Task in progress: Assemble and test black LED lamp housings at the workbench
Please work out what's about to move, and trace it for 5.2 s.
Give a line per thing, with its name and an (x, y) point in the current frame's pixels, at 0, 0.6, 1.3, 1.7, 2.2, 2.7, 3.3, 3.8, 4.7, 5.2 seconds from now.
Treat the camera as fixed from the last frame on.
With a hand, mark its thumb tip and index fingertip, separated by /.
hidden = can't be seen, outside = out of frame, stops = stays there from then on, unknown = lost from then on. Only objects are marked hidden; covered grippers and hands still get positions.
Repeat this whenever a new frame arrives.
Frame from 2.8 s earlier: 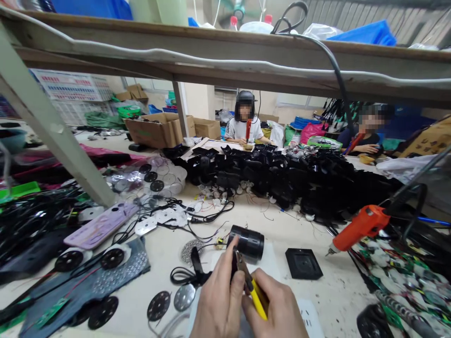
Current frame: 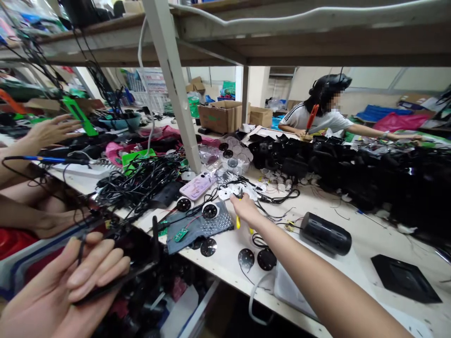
black cylindrical lamp housing with cord: (326, 234) (326, 234) (326, 234) (326, 234) (322, 230) (338, 245) (339, 245) (338, 238) (339, 236) (338, 229)
black U-shaped bracket: hidden (129, 263) (306, 255) (344, 242) (357, 255) (366, 250) (363, 249) (360, 235) (355, 225) (346, 222)
right hand: (232, 194)/(238, 196) (232, 205)/(235, 201) (310, 271)/(318, 273) (363, 267)/(352, 269) (374, 278)/(373, 273) (370, 257)/(358, 249) (369, 252)/(355, 242) (369, 241)/(355, 234) (352, 259)/(361, 231) (401, 285)/(398, 264)

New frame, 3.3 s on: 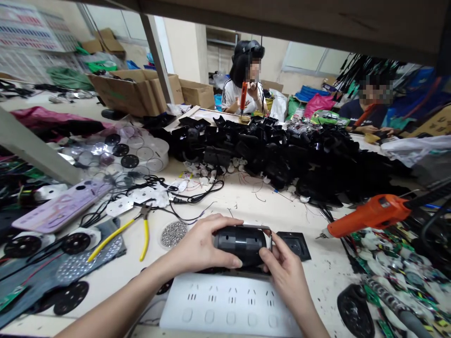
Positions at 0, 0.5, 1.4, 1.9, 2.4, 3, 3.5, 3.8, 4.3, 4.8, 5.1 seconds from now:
black cylindrical lamp housing with cord: (240, 244) (239, 237) (240, 235) (240, 227) (233, 243) (240, 246) stops
black U-shaped bracket: (266, 236) (261, 225) (258, 217) (251, 216) (246, 234) (252, 236) stops
orange electric screwdriver: (366, 216) (366, 216) (366, 216) (366, 216) (366, 216) (366, 216) (366, 216) (366, 216) (396, 266) hidden hidden
left hand: (239, 265)/(242, 224) (239, 237)/(237, 215) (239, 231)/(237, 216) (244, 241)/(238, 211) (232, 256)/(235, 230) (234, 258)/(237, 232) (247, 306)/(235, 314) (242, 288)/(234, 291) (238, 280)/(230, 277) (238, 273)/(235, 280) (241, 274)/(239, 286)
right hand: (261, 245)/(262, 230) (260, 236)/(260, 223) (247, 257)/(263, 221) (280, 271)/(283, 249) outside/(337, 316) (324, 304)/(317, 300) (254, 301)/(242, 296) (349, 234)/(392, 231) (393, 269)/(354, 226) unknown

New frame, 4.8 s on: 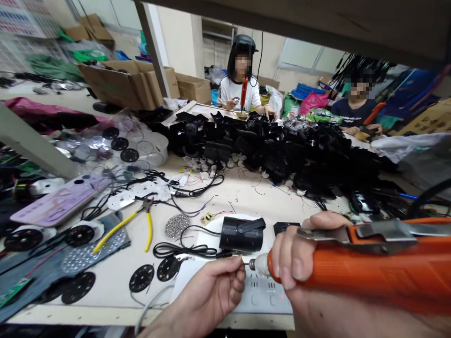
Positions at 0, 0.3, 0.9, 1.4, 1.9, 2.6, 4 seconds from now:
black U-shaped bracket: (253, 225) (253, 225) (253, 225) (239, 227) (238, 228) (237, 226) (235, 225)
orange electric screwdriver: (366, 263) (363, 264) (343, 217) (279, 189) (278, 189) (270, 188) (258, 175)
left hand: (241, 259)/(239, 264) (245, 259)/(244, 268) (244, 242)/(238, 258) (250, 236)/(248, 226) (249, 237)/(246, 228) (251, 235)/(246, 226) (248, 233)/(242, 227)
right hand: (433, 284)/(302, 219) (376, 255)/(314, 239) (408, 233)/(301, 194) (321, 204)/(247, 186) (328, 211)/(252, 185) (310, 203)/(248, 185) (304, 189)/(238, 183)

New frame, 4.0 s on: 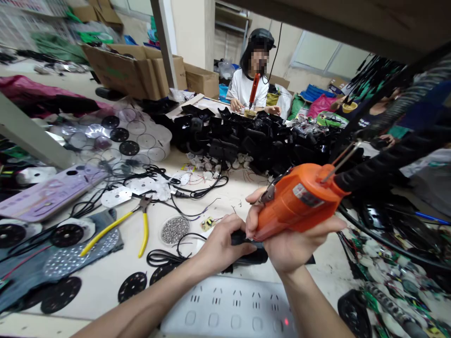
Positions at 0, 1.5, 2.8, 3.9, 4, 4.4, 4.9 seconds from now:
black cylindrical lamp housing with cord: (247, 247) (248, 249) (248, 249) (246, 250) (245, 250) (246, 256) (250, 261)
black U-shaped bracket: (240, 238) (260, 240) (260, 240) (259, 253) (259, 255) (259, 264) (260, 265)
orange electric screwdriver: (296, 202) hidden hidden outside (450, 318) (396, 278) (431, 307)
left hand: (254, 246)/(247, 239) (233, 227)/(227, 222) (238, 261)/(237, 258) (244, 256)/(248, 236) (244, 260)/(249, 238) (246, 270)/(252, 251) (251, 260)/(254, 255)

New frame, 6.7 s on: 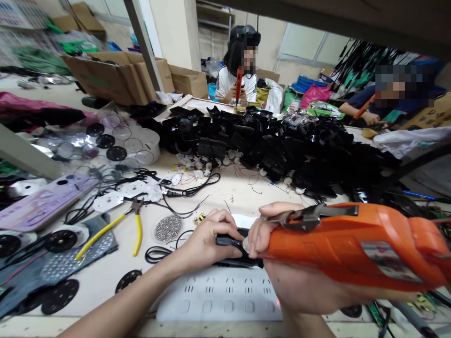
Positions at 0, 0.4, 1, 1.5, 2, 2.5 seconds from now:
black cylindrical lamp housing with cord: (236, 248) (234, 249) (234, 248) (240, 244) (212, 203) (183, 188)
black U-shaped bracket: (234, 242) (231, 242) (229, 237) (253, 243) (237, 190) (201, 153)
orange electric screwdriver: (345, 244) (313, 234) (254, 198) (311, 186) (336, 193) (377, 222)
left hand: (243, 251)/(241, 249) (246, 253)/(239, 249) (247, 249)/(241, 246) (237, 269)/(244, 232) (207, 194)/(210, 185) (175, 195)/(179, 191)

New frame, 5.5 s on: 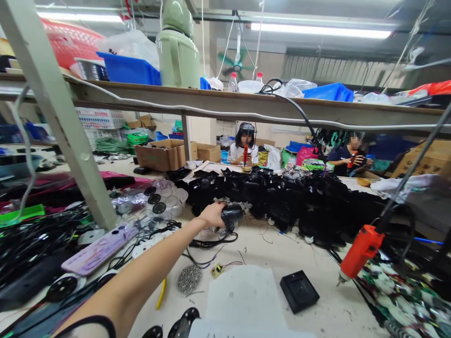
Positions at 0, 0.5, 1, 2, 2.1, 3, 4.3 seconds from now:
orange electric screwdriver: (360, 252) (360, 252) (360, 252) (328, 234) (317, 241) (308, 292) (288, 251)
black cylindrical lamp housing with cord: (232, 214) (241, 230) (259, 289) (259, 285) (259, 289) (262, 293) (263, 292)
left hand: (226, 220)/(228, 206) (223, 243)/(241, 214) (151, 243)/(149, 271) (265, 311)/(262, 271) (271, 320)/(268, 272) (273, 309)/(265, 281) (274, 309)/(265, 280)

